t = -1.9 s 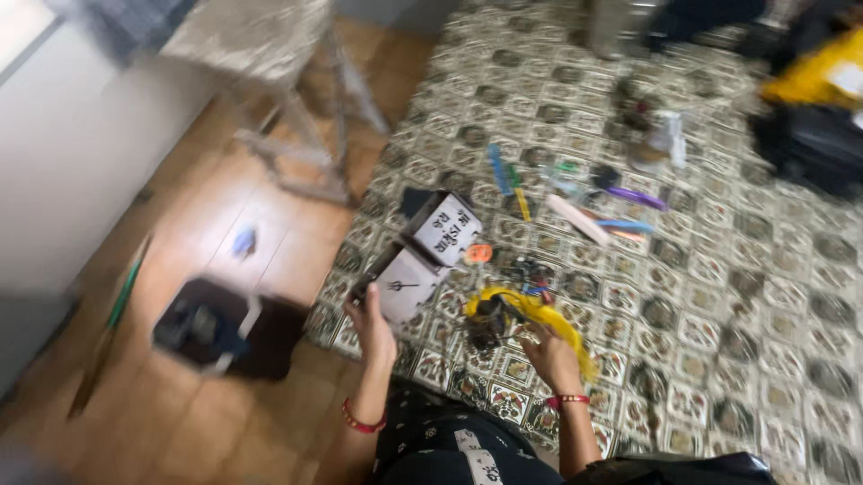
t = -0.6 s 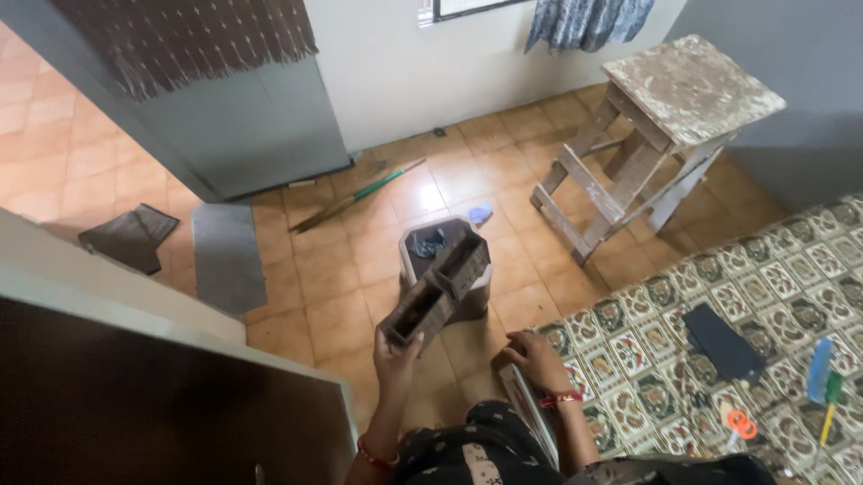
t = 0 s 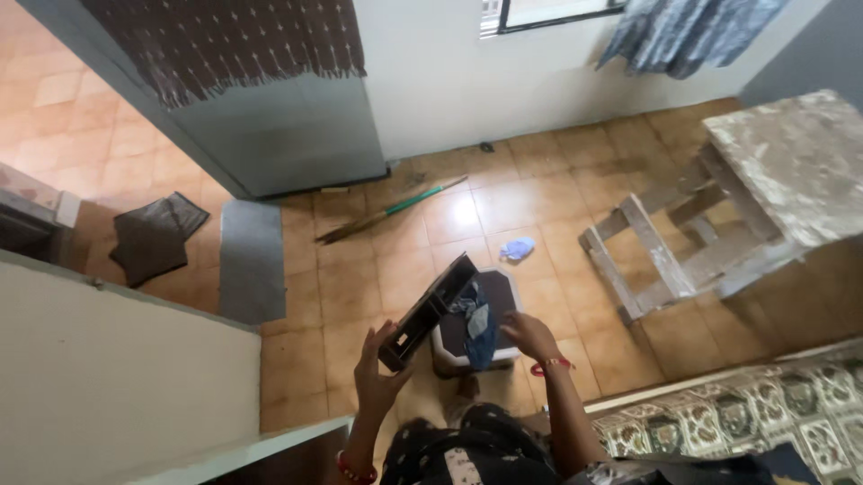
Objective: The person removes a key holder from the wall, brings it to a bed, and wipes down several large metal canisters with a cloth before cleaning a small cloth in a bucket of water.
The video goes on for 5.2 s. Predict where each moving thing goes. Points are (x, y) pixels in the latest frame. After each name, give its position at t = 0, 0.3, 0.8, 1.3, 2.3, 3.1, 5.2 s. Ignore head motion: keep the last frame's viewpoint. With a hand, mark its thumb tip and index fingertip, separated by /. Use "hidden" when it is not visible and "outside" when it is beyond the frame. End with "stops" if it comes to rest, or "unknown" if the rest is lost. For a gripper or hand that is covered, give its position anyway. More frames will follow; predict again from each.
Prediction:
dark wooden key holder: (427, 313) (409, 254) (404, 235) (415, 243) hidden hidden hidden
blue-grey cloth: (473, 323) (473, 323) (454, 270) (453, 279) (401, 260) (208, 220) outside
left hand: (413, 359)/(390, 320) (399, 289)/(378, 266) (393, 249)/(379, 236) (399, 254)/(389, 245) (367, 255)/(379, 261) (186, 191)/(186, 191) unknown
right hand: (502, 326)/(507, 314) (462, 294)/(466, 293) (442, 283)/(454, 277) (445, 274)/(450, 275) (415, 240)/(415, 237) (244, 201)/(239, 183) outside

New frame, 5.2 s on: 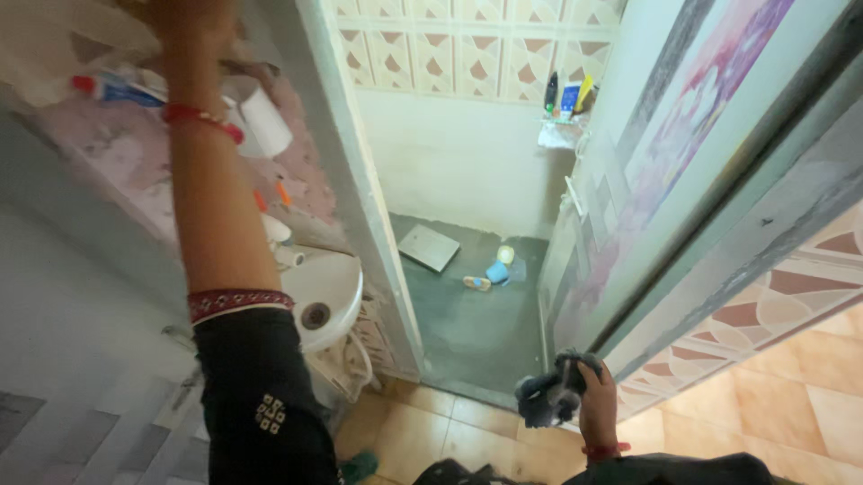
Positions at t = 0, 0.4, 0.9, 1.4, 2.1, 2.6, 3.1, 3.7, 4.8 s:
blue-grey cloth: (553, 391) (551, 318) (489, 249) (423, 160) (288, 140) (285, 131) (274, 154) (294, 162) (299, 172)
right hand: (583, 369)/(576, 361) (564, 282)/(557, 279) (497, 238)/(496, 234) (435, 186)/(434, 186) (308, 124)/(305, 126) (285, 121)/(290, 130) (281, 151)/(280, 154) (291, 159)/(294, 160) (296, 170)/(300, 171)

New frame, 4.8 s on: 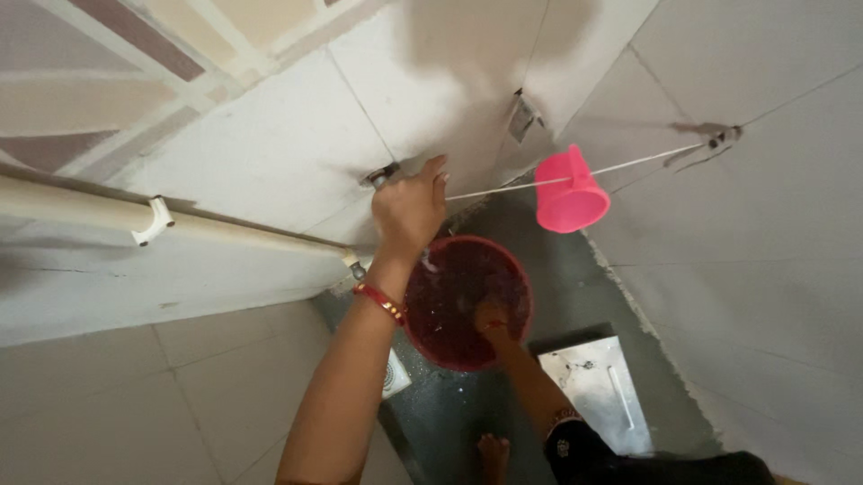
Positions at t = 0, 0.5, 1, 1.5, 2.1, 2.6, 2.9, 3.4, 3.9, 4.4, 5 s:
blue-grey cloth: (473, 307) (495, 304) (503, 314) (492, 298) (480, 281) (460, 212) (427, 210) (411, 227) (434, 184) (449, 231) (671, 413)
left hand: (446, 176)/(443, 157) (455, 170)/(455, 154) (468, 169)/(471, 151) (480, 170)/(482, 140) (461, 221)/(451, 173) (434, 214)/(431, 199) (419, 221)/(412, 194) (397, 203)/(416, 199) (421, 173)/(428, 179) (449, 214)/(430, 211) (518, 421)/(492, 409)
right hand: (471, 303)/(475, 303) (497, 306)/(492, 300) (522, 319)/(522, 312) (485, 305)/(491, 310) (483, 251)/(485, 244) (475, 226)/(484, 185) (435, 238)/(439, 206) (421, 251)/(418, 214) (434, 175)/(431, 185) (454, 204)/(438, 210) (673, 395)/(658, 393)

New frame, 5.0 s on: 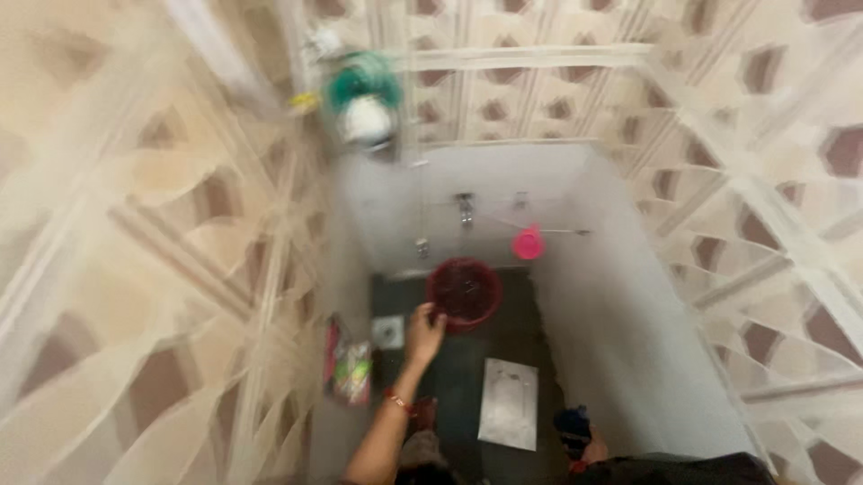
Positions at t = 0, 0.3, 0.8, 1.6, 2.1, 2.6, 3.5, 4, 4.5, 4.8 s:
blue-grey cloth: (573, 428) (505, 411) outside outside outside outside outside outside outside outside
left hand: (443, 313)/(430, 302) (457, 391)/(443, 379) outside outside outside outside outside outside outside outside
right hand: (578, 408)/(570, 410) (505, 388)/(500, 389) outside outside outside outside outside outside outside outside

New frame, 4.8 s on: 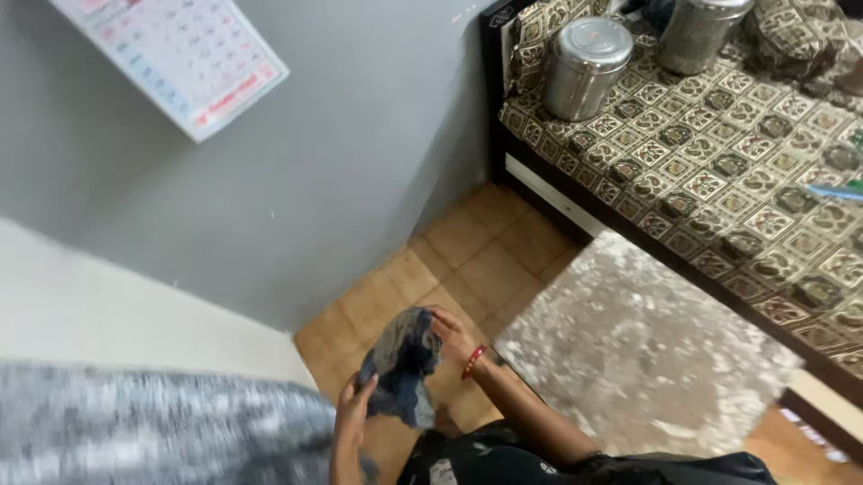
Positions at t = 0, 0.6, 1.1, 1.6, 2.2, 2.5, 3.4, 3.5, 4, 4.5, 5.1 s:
blue-grey cloth: (402, 364) (516, 224) (576, 132) (609, 109) (576, 144) (586, 144) (592, 151) (592, 153) (599, 186) (557, 227) (557, 216)
steel canister with red sticker: (587, 69) (587, 69) (587, 69) (582, 103) (590, 128) (583, 144) (592, 141) (589, 145) (576, 156) (569, 173) (557, 172)
left hand: (376, 375)/(379, 370) (519, 211)/(515, 213) (519, 139)/(521, 135) (567, 123)/(568, 118) (557, 124)/(572, 127) (564, 141)/(559, 134) (560, 137)/(551, 137) (563, 140)/(550, 138) (563, 157)/(548, 156) (584, 168)/(582, 168) (551, 157)/(551, 160)
right hand: (438, 319)/(428, 312) (533, 211)/(520, 213) (588, 134)/(593, 123) (616, 109)/(630, 98) (550, 149)/(556, 137) (580, 129)/(586, 132) (561, 139)/(569, 138) (564, 135)/(573, 137) (619, 159)/(608, 174) (596, 225)/(578, 225) (562, 200)/(560, 201)

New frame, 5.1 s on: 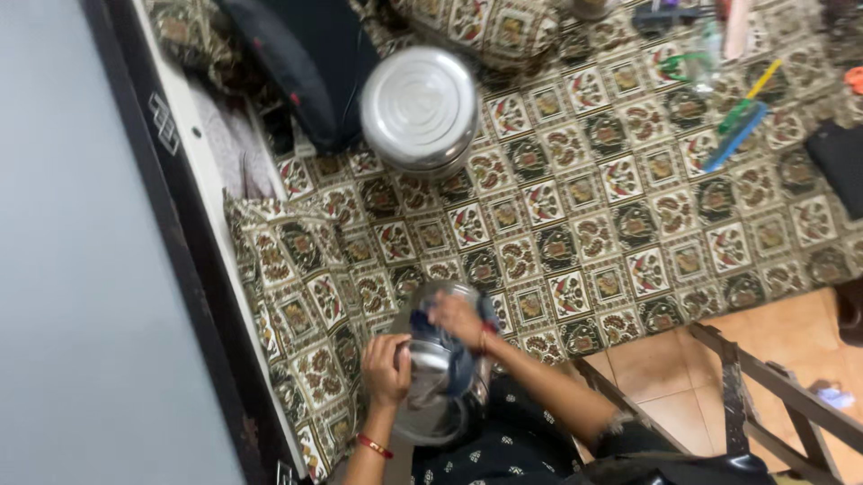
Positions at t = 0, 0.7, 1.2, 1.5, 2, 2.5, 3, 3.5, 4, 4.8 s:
blue-grey cloth: (450, 345) (414, 354) (412, 306) (480, 300) (459, 351) (475, 288) (489, 271) (438, 216) (450, 249) (425, 350)
steel canister with red sticker: (436, 366) (440, 356) (429, 379) (420, 362) (409, 312) (412, 303) (425, 259) (385, 235) (387, 241) (388, 274)
left hand: (408, 348)/(405, 338) (451, 373)/(401, 359) (431, 373)/(417, 357) (378, 365)/(376, 353) (369, 252)/(365, 261) (392, 254)/(374, 242) (377, 226)/(362, 244) (343, 256)/(338, 246) (327, 253)/(324, 243) (320, 279)/(318, 265)
right hand: (437, 314)/(431, 307) (408, 348)/(400, 348) (419, 294)/(419, 289) (461, 279)/(462, 275) (456, 307)/(447, 300) (465, 283)/(451, 277) (430, 259)/(419, 260) (420, 198)/(421, 191) (447, 233)/(464, 222) (435, 314)/(403, 324)

